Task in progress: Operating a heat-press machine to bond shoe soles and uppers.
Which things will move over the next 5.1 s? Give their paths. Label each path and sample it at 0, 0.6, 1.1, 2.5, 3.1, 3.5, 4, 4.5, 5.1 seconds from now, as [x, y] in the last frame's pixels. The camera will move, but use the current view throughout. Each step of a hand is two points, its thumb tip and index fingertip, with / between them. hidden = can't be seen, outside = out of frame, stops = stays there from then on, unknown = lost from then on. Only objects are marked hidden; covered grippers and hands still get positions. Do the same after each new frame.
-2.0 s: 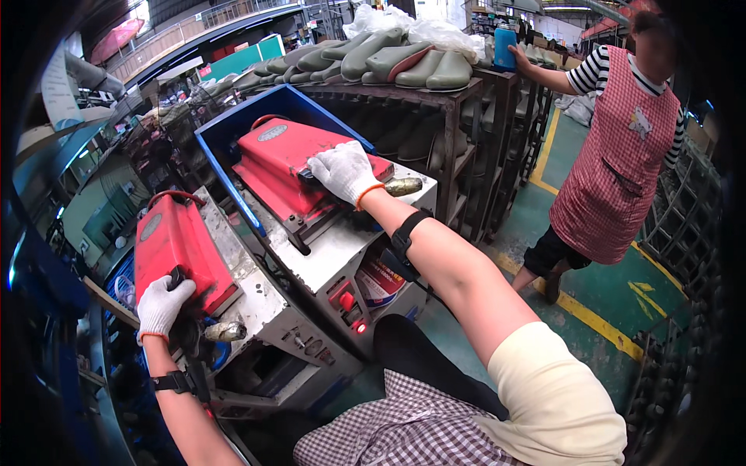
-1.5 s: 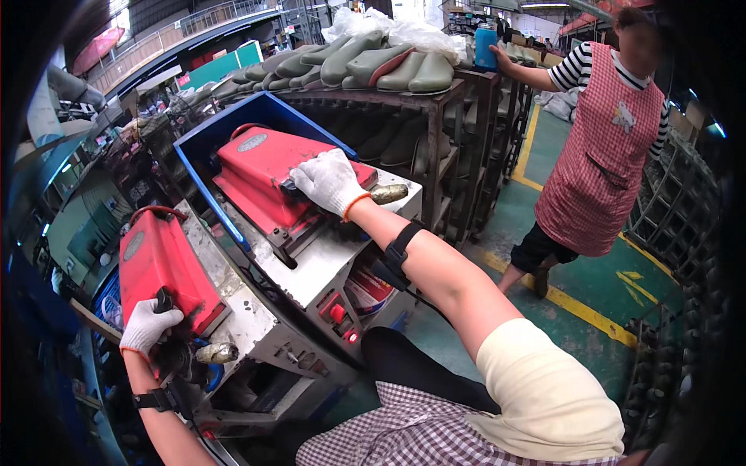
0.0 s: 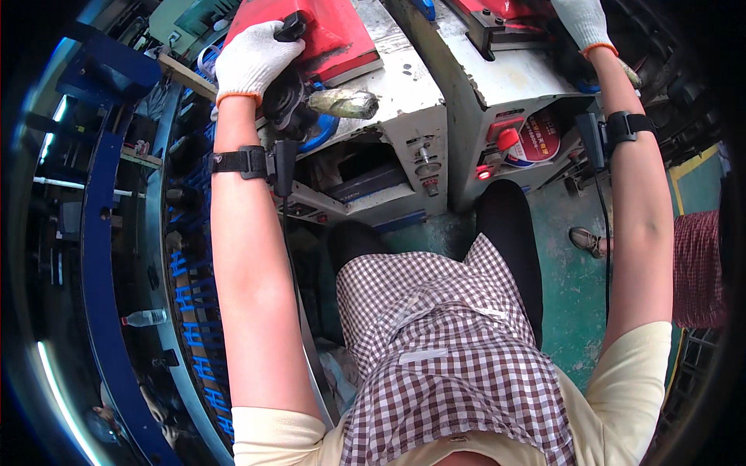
red press lid with black handle: [309, 29] [309, 29] [309, 29] [309, 29] [309, 29] [309, 29] [302, 35] outside outside
cam lock lever with taped handle: [332, 103] [332, 103] [332, 103] [332, 103] [332, 103] [332, 103] [272, 153] [255, 156] [255, 156]
black shoe on green last: hidden hidden hidden hidden hidden hidden hidden [252, 58] [289, 36]
left hand: [302, 42]/[288, 30] [297, 41]/[283, 28] [296, 42]/[283, 28] [297, 42]/[281, 29] [298, 42]/[282, 28] [305, 45]/[289, 34] [311, 43]/[300, 28] outside [194, 26]/outside
right hand: outside outside outside outside outside outside [268, 202]/[250, 146] [280, 69]/[271, 70] [277, 29]/[281, 5]

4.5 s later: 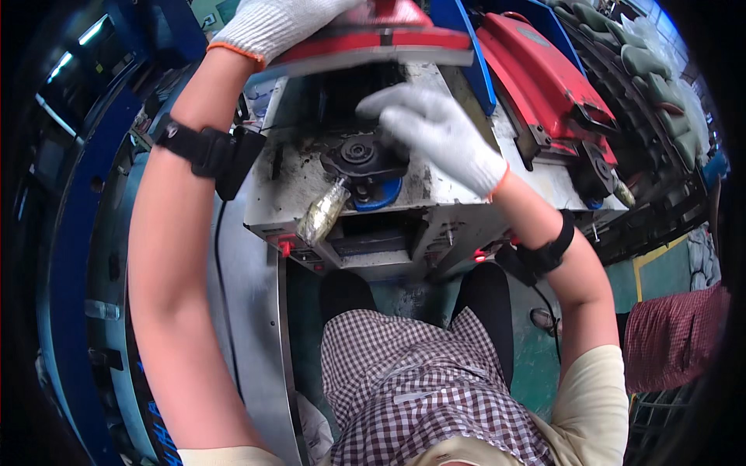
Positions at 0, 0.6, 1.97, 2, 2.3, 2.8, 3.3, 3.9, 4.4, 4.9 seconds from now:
red press lid with black handle: [367, 29] outside outside outside outside outside outside outside outside [360, 65]
black shoe on green last: [356, 93] [362, 75] hidden hidden hidden hidden hidden hidden hidden hidden
black shoe on green last: hidden hidden hidden hidden hidden hidden [193, 253] [357, 76] [351, 68] hidden
left hand: outside [329, 27]/outside [276, 165]/[282, 158] [269, 171]/[274, 164] [263, 183]/[262, 175] [178, 330]/[164, 325] [158, 320]/[176, 267] outside outside [398, 62]/[368, 87]
right hand: [385, 122]/[365, 114] [360, 65]/[364, 39] [409, 165]/[415, 146] [402, 165]/[408, 146] [417, 159]/[423, 147] [418, 163]/[417, 146] [252, 274]/[247, 184] [328, 87]/[344, 62] [352, 94]/[354, 63] [331, 230]/[296, 227]

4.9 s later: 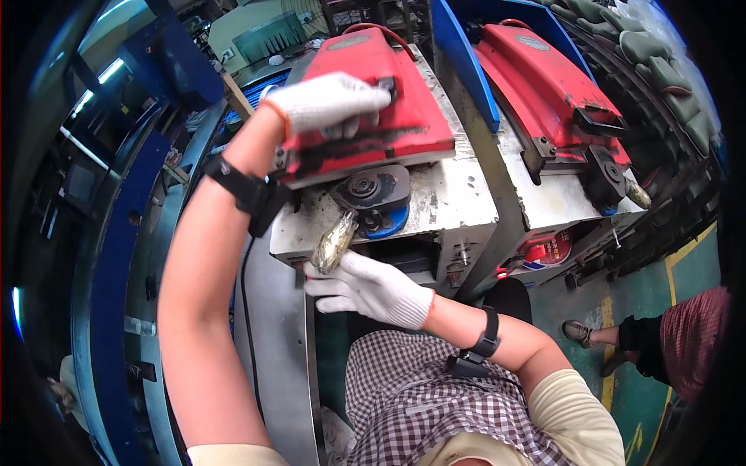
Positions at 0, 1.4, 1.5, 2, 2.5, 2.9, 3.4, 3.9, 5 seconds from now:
red press lid with black handle: [545, 87] [545, 87] [545, 87] [595, 42] [593, 14] [516, 12] stops
cam lock lever with taped handle: [338, 236] [387, 188] stops
cam lock lever with taped handle: [633, 190] [624, 192] [612, 209] stops
black shoe on green last: hidden hidden hidden [561, 111] [571, 97] [489, 144] [193, 316] [188, 314] [187, 312]
left hand: [388, 98]/[367, 124] [479, 120]/[472, 92] [526, 144]/[525, 116] [580, 59]/[581, 21] [572, 4]/outside [466, 165]/[426, 127] [206, 306]/[209, 295] [186, 309]/[182, 316] [252, 325]/[231, 321]
right hand: [340, 259]/[312, 257] [621, 189]/[624, 179] [606, 215]/[616, 195] [570, 119]/[577, 100] [596, 79]/[576, 101] [584, 184]/[536, 165] [410, 190]/[392, 158] [419, 182]/[409, 165] [393, 202]/[387, 163]

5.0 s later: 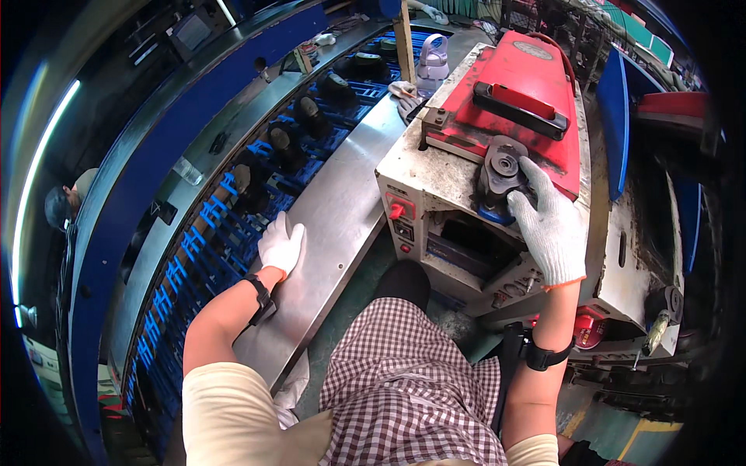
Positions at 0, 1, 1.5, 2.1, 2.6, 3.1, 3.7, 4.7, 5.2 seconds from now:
red press lid with black handle: [676, 116] [676, 116] [676, 116] [676, 116] hidden hidden hidden [682, 143] [700, 225]
cam lock lever with taped handle: [656, 332] [656, 332] [656, 332] [656, 332] [656, 332] [656, 332] [656, 332] [656, 332] [672, 315]
black shoe on green last: hidden hidden hidden [173, 254] [173, 250] [183, 268] [603, 252] [671, 226] hidden
left hand: [300, 227]/[281, 213] [297, 227]/[282, 213] [296, 227]/[283, 213] [297, 229]/[284, 214] [180, 238]/[174, 257] [173, 253]/[182, 255] [385, 259]/[429, 191] unknown
right hand: [515, 196]/[527, 161] [516, 196]/[528, 161] [515, 195]/[528, 161] [517, 192]/[526, 160] [543, 192]/[544, 166] [524, 198]/[530, 162] [502, 300]/[541, 196] [656, 211]/[665, 198] [643, 328]/[658, 300]

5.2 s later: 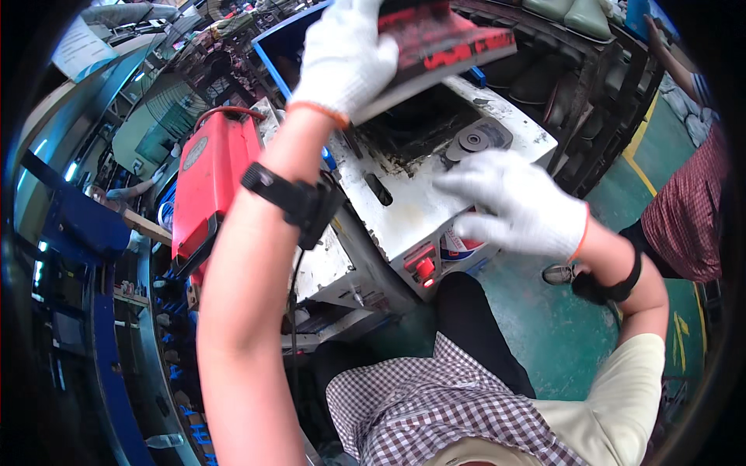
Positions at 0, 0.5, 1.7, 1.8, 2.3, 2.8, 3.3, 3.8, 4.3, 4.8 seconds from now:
red press lid with black handle: [425, 49] [400, 79] [381, 72] stops
cam lock lever with taped handle: [480, 163] [525, 154] [531, 150] stops
left hand: [387, 28]/outside [414, 134]/[434, 88] [231, 225]/[223, 224] [231, 226]/[223, 225] [236, 222]/[232, 220] [232, 222]/[223, 225] [232, 224]/[222, 227] [233, 223]/[223, 225] [232, 223]/[226, 222] [230, 226]/[227, 219]
right hand: [466, 218]/[449, 178] [538, 158]/[532, 146] [414, 83]/[420, 88] [409, 83]/[418, 91] [428, 81]/[436, 89] [418, 82]/[426, 90] [418, 86]/[423, 91] [419, 82]/[429, 89] [426, 78]/[432, 81] [429, 73]/[431, 70]

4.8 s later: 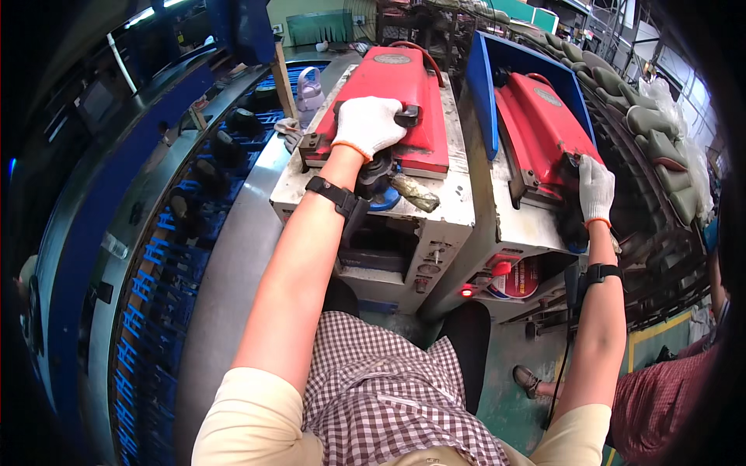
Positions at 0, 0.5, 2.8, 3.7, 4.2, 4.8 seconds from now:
red press lid with black handle: [388, 103] [388, 103] [388, 103] [388, 103] [388, 103] [410, 93]
cam lock lever with taped handle: [408, 189] [408, 189] [408, 189] [397, 173] [361, 165] [354, 199]
left hand: [397, 125]/[395, 119] [397, 126]/[394, 118] [400, 124]/[388, 114] [400, 119]/[382, 113] [387, 117]/[384, 111] [425, 62]/[426, 46]
right hand: [583, 160]/[582, 160] [582, 159]/[582, 161] [581, 155]/[584, 155] [391, 185]/[381, 172] [346, 195]/[336, 177] [356, 208]/[345, 200]

